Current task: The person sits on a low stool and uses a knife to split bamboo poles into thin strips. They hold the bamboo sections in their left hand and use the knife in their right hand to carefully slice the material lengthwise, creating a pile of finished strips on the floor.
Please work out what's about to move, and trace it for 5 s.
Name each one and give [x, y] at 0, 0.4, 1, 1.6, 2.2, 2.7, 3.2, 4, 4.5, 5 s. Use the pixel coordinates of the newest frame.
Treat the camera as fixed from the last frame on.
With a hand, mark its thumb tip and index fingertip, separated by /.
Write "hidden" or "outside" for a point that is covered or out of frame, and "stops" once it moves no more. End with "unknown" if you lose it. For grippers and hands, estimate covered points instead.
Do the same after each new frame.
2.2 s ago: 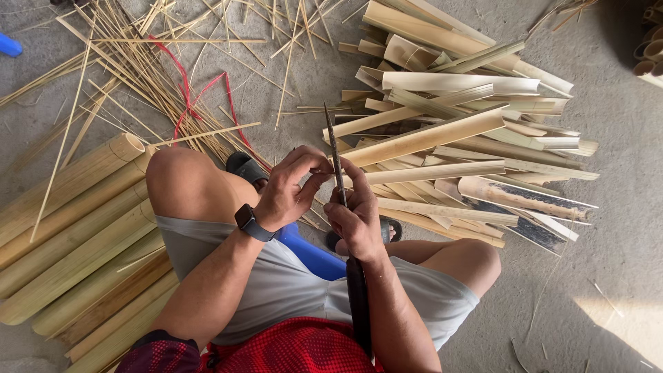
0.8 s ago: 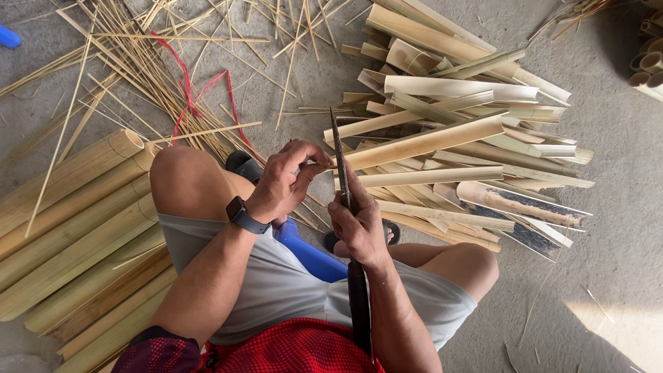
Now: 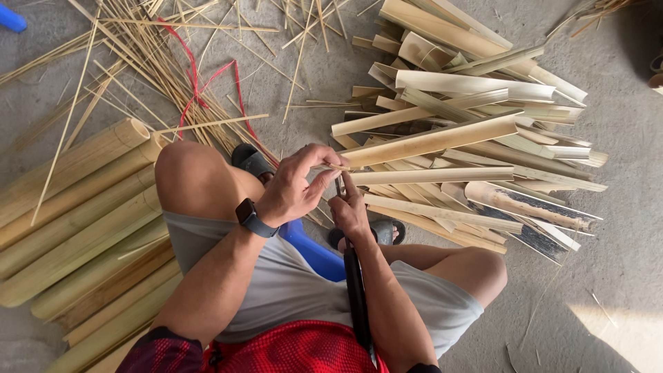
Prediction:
long knife with black handle: [349, 254] [343, 249] [345, 239] [344, 232] [344, 225] [342, 120] [412, 248] [441, 233] [426, 220] [472, 244]
narrow bamboo slat: [334, 167] [331, 159] [327, 168] [316, 165] [312, 166] [307, 160] hidden hidden hidden hidden
tan half-round bamboo section: [429, 142] [429, 142] [429, 142] [429, 142] [429, 142] [429, 142] [429, 142] [453, 132] [446, 136] [416, 135]
left hand: [337, 171]/[335, 161] [336, 160]/[336, 151] [333, 171]/[334, 164] [319, 164]/[321, 159] [316, 163]/[317, 157] [314, 160]/[313, 156] [385, 152]/[387, 148] [407, 141]/[403, 125] [403, 133]/[402, 131] [384, 134]/[386, 133]
right hand: [333, 202]/[340, 167] [327, 190]/[333, 160] [323, 178]/[323, 183] [312, 181]/[304, 179] [326, 178]/[326, 164] [317, 69]/[329, 41] [404, 220]/[398, 200] [435, 232]/[438, 211] [421, 225]/[422, 204] [497, 197]/[475, 184]

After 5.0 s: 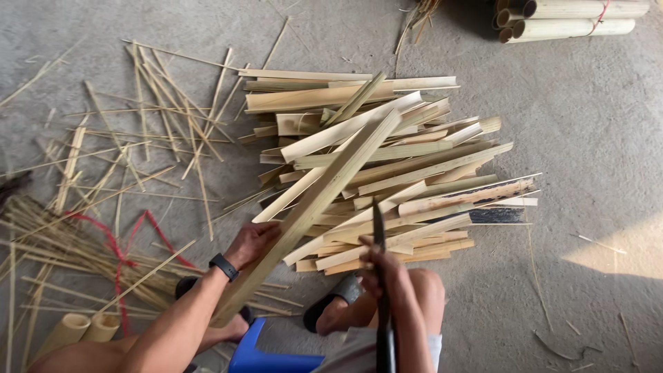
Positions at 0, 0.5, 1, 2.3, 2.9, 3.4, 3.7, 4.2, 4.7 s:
long knife with black handle: [383, 295] [340, 313] [334, 321] [280, 343] [287, 340] [291, 347] [283, 342] [280, 357] [293, 348]
tan half-round bamboo section: [311, 212] [287, 270] [226, 296] [216, 285] [211, 281] [212, 277] [217, 279] [217, 300] [217, 276]
left hand: [279, 231]/[284, 226] [252, 252]/[251, 231] [231, 295]/[219, 285] [242, 303]/[238, 292] [229, 298]/[219, 291] [235, 295]/[229, 288] [243, 298]/[239, 291] [240, 323]/[231, 318] [239, 294]/[235, 287]
right hand: [374, 245]/[363, 237] [322, 277]/[324, 266] [295, 271]/[293, 243] [256, 325]/[253, 274] [256, 318]/[248, 268] [264, 323]/[256, 266] [263, 326]/[260, 264] [264, 352]/[258, 286] [261, 320]/[261, 262]

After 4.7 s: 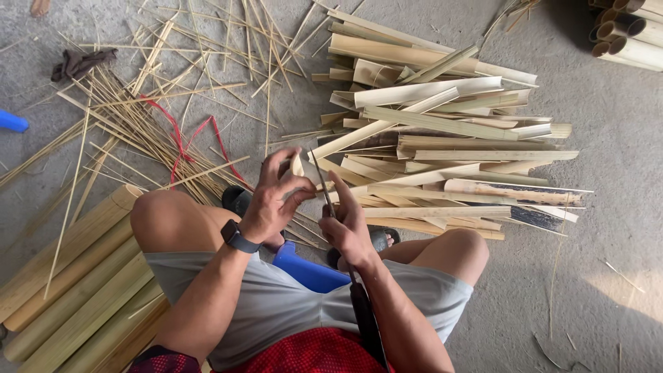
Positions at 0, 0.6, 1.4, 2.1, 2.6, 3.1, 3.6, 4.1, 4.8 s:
long knife with black handle: [345, 257] [338, 247] [399, 259] [334, 241] [334, 240] [335, 247] stops
tan half-round bamboo section: [298, 170] [303, 176] [290, 174] [296, 177] [295, 179] [292, 172] [293, 181] [294, 185] [295, 191]
right hand: [325, 224]/[333, 174] [322, 228]/[340, 172] [393, 191]/[400, 197] [322, 222]/[327, 179] [322, 230]/[324, 185] [322, 214]/[329, 179] [319, 228]/[329, 175] [319, 238]/[327, 183] [320, 232]/[332, 178]

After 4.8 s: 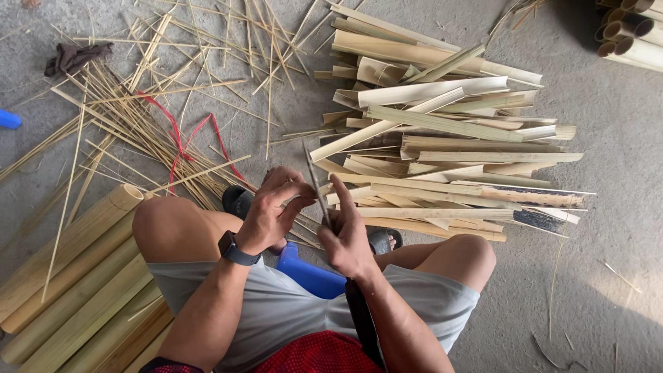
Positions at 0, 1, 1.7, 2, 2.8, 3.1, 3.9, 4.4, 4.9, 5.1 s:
long knife with black handle: [337, 247] [332, 245] [337, 239] [335, 248] [335, 246] [338, 250] [336, 257] [393, 242] [350, 244] [337, 243]
tan half-round bamboo section: [300, 191] [299, 194] [305, 189] [307, 188] [306, 199] [311, 201] [314, 192] [312, 189] [314, 195] [312, 199]
left hand: [309, 202]/[312, 192] [309, 202]/[313, 191] [311, 194]/[312, 184] [309, 190]/[312, 181] [314, 203]/[321, 195] [312, 214]/[315, 212] [314, 195]/[317, 192] [315, 193]/[314, 186] [314, 198]/[314, 190] [313, 203]/[316, 198]
right hand: [324, 232]/[337, 177] [321, 236]/[338, 177] [325, 221]/[345, 167] [322, 212]/[341, 173] [326, 234]/[349, 176] [330, 250]/[348, 188] [325, 212]/[332, 197] [400, 189]/[400, 178] [332, 220]/[339, 178] [324, 230]/[330, 184]

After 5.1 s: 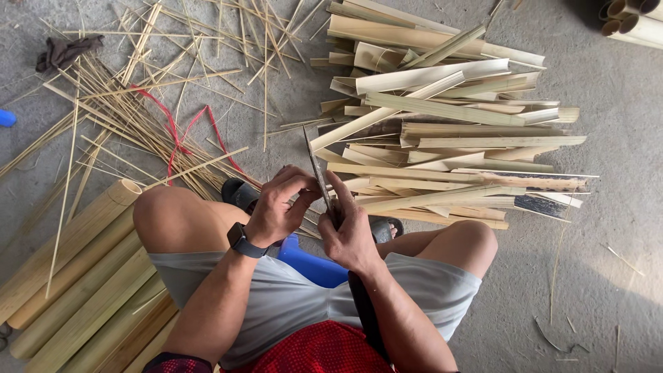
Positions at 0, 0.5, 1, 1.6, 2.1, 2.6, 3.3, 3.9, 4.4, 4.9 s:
long knife with black handle: [340, 233] [338, 236] [338, 231] [345, 241] [345, 234] [343, 233] [336, 248] [338, 234] [336, 232] [338, 240]
left hand: [314, 193]/[318, 188] [314, 194]/[321, 186] [309, 192]/[310, 185] [315, 179]/[315, 173] [318, 185]/[320, 178] [316, 186]/[320, 179] [307, 182]/[306, 177] [314, 187]/[313, 179] [314, 189]/[317, 182] [309, 186]/[307, 181]
right hand: [327, 220]/[331, 173] [326, 224]/[328, 179] [326, 217]/[327, 170] [329, 206]/[333, 161] [329, 222]/[335, 164] [328, 223]/[330, 165] [316, 208]/[316, 168] [329, 224]/[343, 165] [326, 225]/[343, 167] [324, 210]/[345, 163]

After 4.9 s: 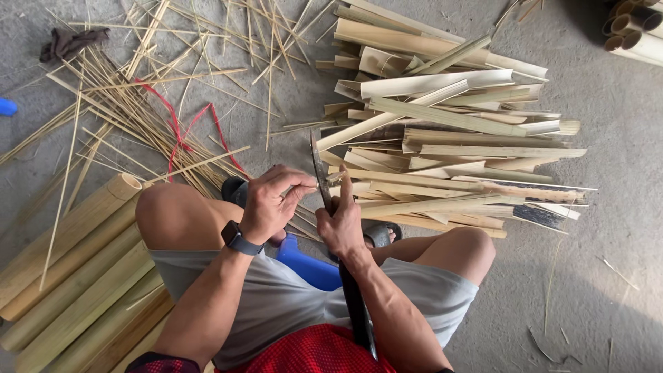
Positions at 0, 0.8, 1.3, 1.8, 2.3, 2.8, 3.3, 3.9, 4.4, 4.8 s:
long knife with black handle: [338, 240] [339, 237] [340, 236] [338, 235] [344, 235] [338, 236] [340, 238] [336, 250] [341, 258] [338, 248]
tan half-round bamboo section: [314, 184] [319, 190] [321, 191] [322, 191] [330, 185] [329, 188] [329, 190] [319, 181] [331, 146] [339, 144]
left hand: [311, 186]/[310, 181] [324, 194]/[324, 188] [323, 196]/[326, 188] [316, 192]/[321, 183] [323, 194]/[320, 184] [319, 197]/[325, 190] [322, 196]/[326, 191] [322, 183]/[316, 174] [335, 151]/[319, 156] [341, 151]/[325, 153]
right hand: [324, 211]/[347, 164] [332, 228]/[359, 170] [331, 230]/[358, 171] [325, 227]/[347, 171] [334, 229]/[359, 170] [331, 228]/[361, 167] [329, 228]/[355, 165] [309, 197]/[327, 166] [327, 226]/[335, 216] [322, 218]/[325, 207]

